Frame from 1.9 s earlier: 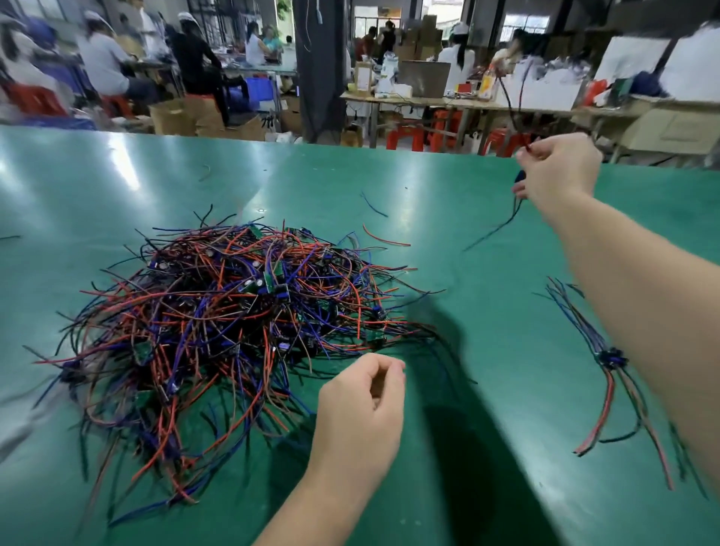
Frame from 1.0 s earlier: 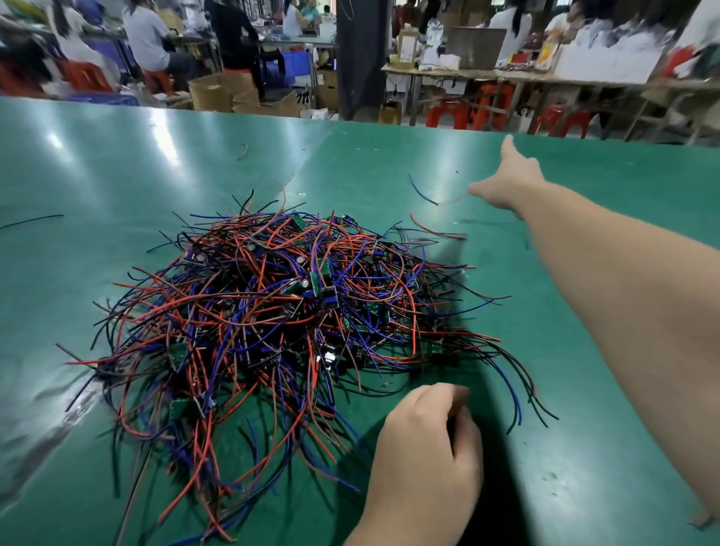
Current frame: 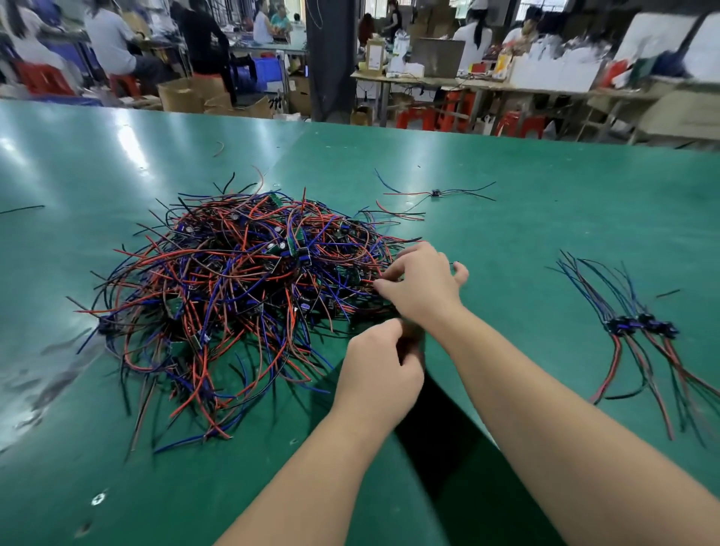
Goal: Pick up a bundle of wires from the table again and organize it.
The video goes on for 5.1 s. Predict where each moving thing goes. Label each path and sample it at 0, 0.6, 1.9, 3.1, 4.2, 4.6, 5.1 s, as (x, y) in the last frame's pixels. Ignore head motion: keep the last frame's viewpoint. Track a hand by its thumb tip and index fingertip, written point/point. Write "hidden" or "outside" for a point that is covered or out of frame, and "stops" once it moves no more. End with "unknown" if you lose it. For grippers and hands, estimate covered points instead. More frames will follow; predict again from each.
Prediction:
small circuit board with red, blue and black wires: (405, 321) (407, 346) (450, 343) (409, 307) (426, 328) (465, 281) (439, 193)
left hand: (414, 340)/(418, 342) (420, 296)/(435, 307) (465, 334)/(467, 344) (424, 291)/(416, 313) (431, 321)/(448, 326) (420, 309)/(439, 315) (416, 301)/(434, 303)
right hand: (373, 276)/(377, 279) (427, 421)/(445, 427) (454, 368)/(452, 364) (571, 326)/(574, 311) (429, 376)/(433, 382) (477, 319)/(485, 313) (484, 195)/(473, 184)

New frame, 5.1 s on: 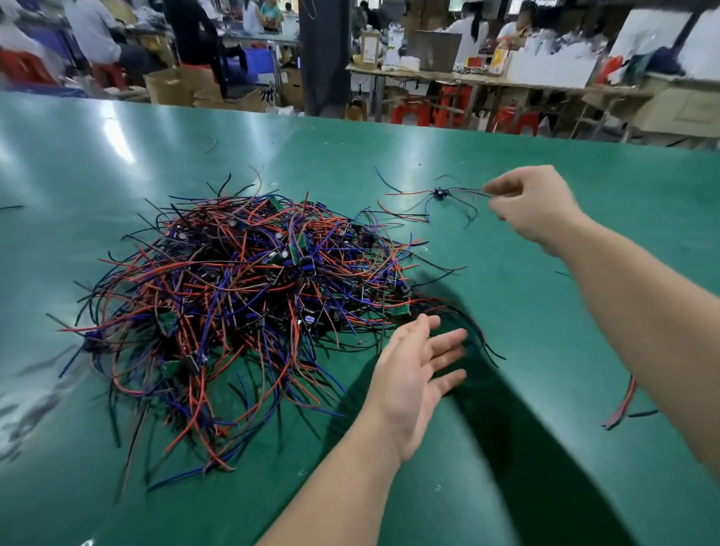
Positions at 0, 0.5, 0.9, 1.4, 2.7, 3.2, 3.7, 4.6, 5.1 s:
small circuit board with red, blue and black wires: (399, 308) (401, 323) (425, 284) (434, 366) (571, 423) (617, 492) (594, 373) (618, 495) (595, 418)
left hand: (428, 316)/(446, 317) (446, 341)/(454, 360) (410, 323)/(429, 313) (408, 292)/(460, 301) (524, 412)/(524, 402) (559, 462)/(555, 452) (475, 344)/(464, 317) (561, 479)/(552, 473) (513, 385)/(498, 378)
right hand: (494, 199)/(483, 188) (408, 309)/(413, 305) (481, 275)/(494, 289) (501, 394)/(478, 419) (542, 344)/(550, 358) (688, 318)/(679, 319) (489, 411)/(496, 362) (597, 327)/(599, 335) (555, 351)/(567, 343)

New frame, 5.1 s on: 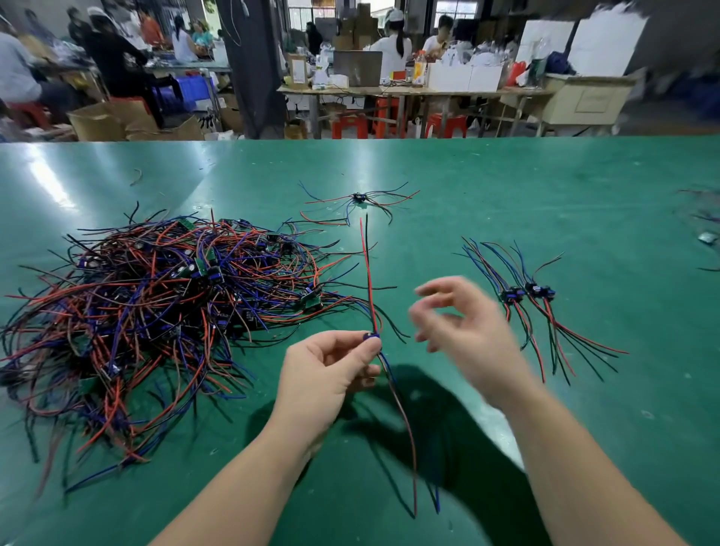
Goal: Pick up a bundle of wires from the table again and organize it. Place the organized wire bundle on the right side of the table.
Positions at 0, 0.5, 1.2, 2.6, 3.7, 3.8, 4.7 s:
small circuit board with red, blue and black wires: (372, 339) (564, 255) (549, 293) stops
small circuit board with red, blue and black wires: hidden hidden (321, 302) (368, 358) (370, 374) (370, 374) (375, 357)
left hand: (381, 343)/(374, 340) (362, 330)/(381, 329) (333, 323)/(350, 330) (377, 335)/(395, 358) (370, 327)/(403, 379) (387, 336)/(411, 375) (392, 356)/(383, 381)
right hand: (407, 309)/(418, 302) (557, 263)/(559, 255) (355, 292)/(348, 289) (433, 279)/(431, 271) (366, 374)/(349, 359) (369, 376)/(354, 358) (386, 341)/(387, 340)

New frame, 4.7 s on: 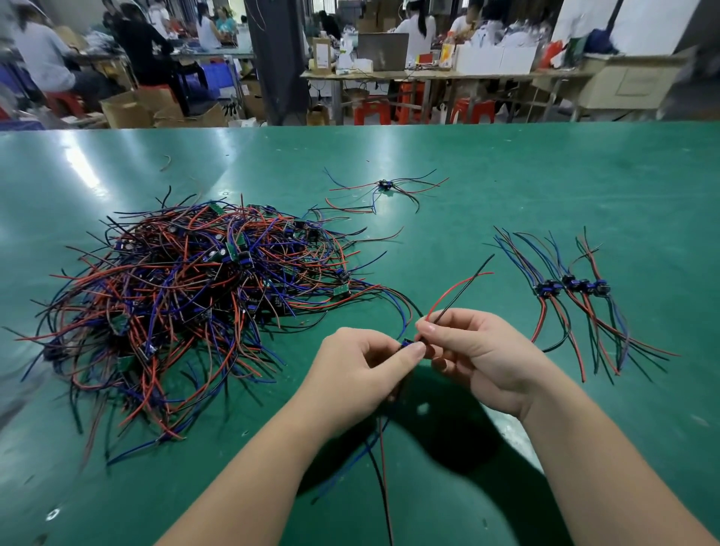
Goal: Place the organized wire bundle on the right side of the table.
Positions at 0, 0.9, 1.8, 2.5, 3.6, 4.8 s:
small circuit board with red, blue and black wires: (407, 348) (403, 362) (395, 322) (457, 317) (421, 361) (427, 396)
left hand: (425, 348)/(414, 373) (414, 352)/(407, 364) (386, 306)/(383, 308) (432, 334)/(433, 312) (430, 353)/(426, 342) (443, 370)/(447, 396)
right hand: (419, 332)/(420, 331) (402, 336)/(406, 341) (423, 332)/(425, 304) (455, 299)/(431, 276) (425, 340)/(415, 335) (485, 282)/(482, 289)

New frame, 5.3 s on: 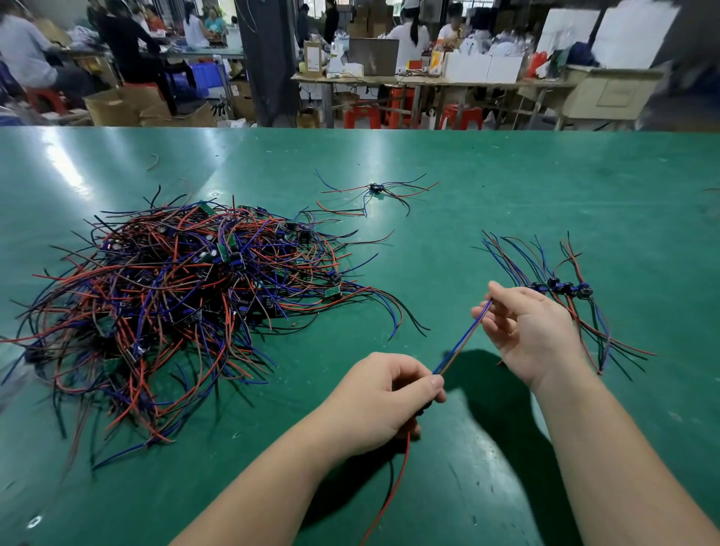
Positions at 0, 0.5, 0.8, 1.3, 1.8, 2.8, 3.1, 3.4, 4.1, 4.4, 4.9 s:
small circuit board with red, blue and black wires: (425, 400) (376, 351) (390, 336) (529, 281) (589, 296) (568, 287) (570, 289) stops
small circuit board with red, blue and black wires: (332, 294) (332, 294) (332, 294) (332, 294) (332, 294) (332, 294) (332, 294) (332, 294) (328, 304) (346, 343) (371, 379)
left hand: (440, 376)/(442, 404) (380, 321)/(392, 339) (367, 305)/(396, 320) (363, 300)/(394, 309) (372, 312)/(394, 312) (382, 322)/(386, 336) (380, 322)/(380, 339) (381, 326)/(387, 339) (349, 334)/(367, 325) (352, 321)/(362, 339) (372, 322)/(365, 312)
right hand: (489, 282)/(493, 297) (375, 350)/(382, 335) (394, 333)/(390, 328) (531, 261)/(535, 250) (587, 302)/(589, 292) (601, 305)/(584, 306) (586, 313)/(586, 320) (587, 306)/(578, 304) (396, 337)/(406, 344) (370, 368)/(383, 377) (381, 433)/(375, 433)

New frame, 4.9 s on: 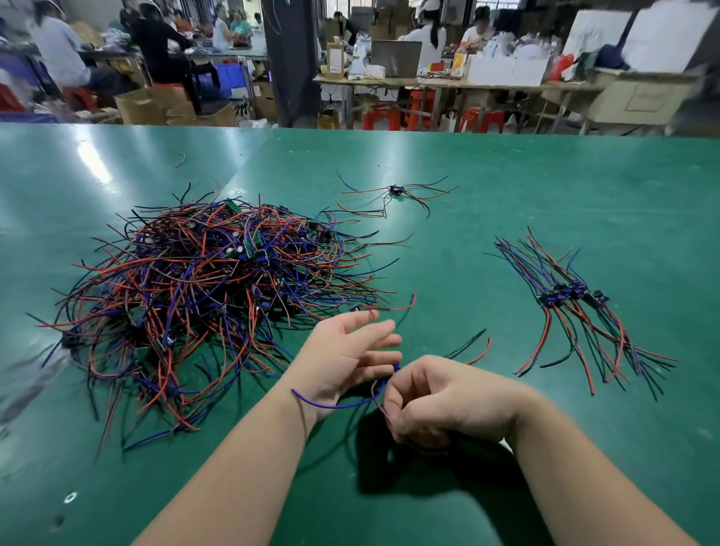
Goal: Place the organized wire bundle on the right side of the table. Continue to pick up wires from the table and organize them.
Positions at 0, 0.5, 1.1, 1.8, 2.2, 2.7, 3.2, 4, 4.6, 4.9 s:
small circuit board with red, blue and black wires: (394, 377) (399, 312) (412, 308) (413, 335) (438, 382) (399, 302) (439, 303) (435, 363) (431, 359) (420, 369)
left hand: (392, 323)/(385, 313) (390, 325)/(391, 321) (405, 329)/(409, 324) (423, 343)/(419, 334) (453, 391)/(443, 382) (384, 295)/(390, 300) (430, 326)/(426, 280) (443, 370)/(434, 359) (442, 362)/(440, 358) (419, 360)/(443, 343)
right hand: (400, 432)/(393, 431) (394, 362)/(403, 375) (431, 308)/(424, 297) (414, 328)/(412, 326) (507, 281)/(511, 283) (439, 326)/(441, 305) (445, 294)/(444, 293) (443, 332)/(428, 328) (510, 273)/(503, 257) (519, 261)/(500, 260)

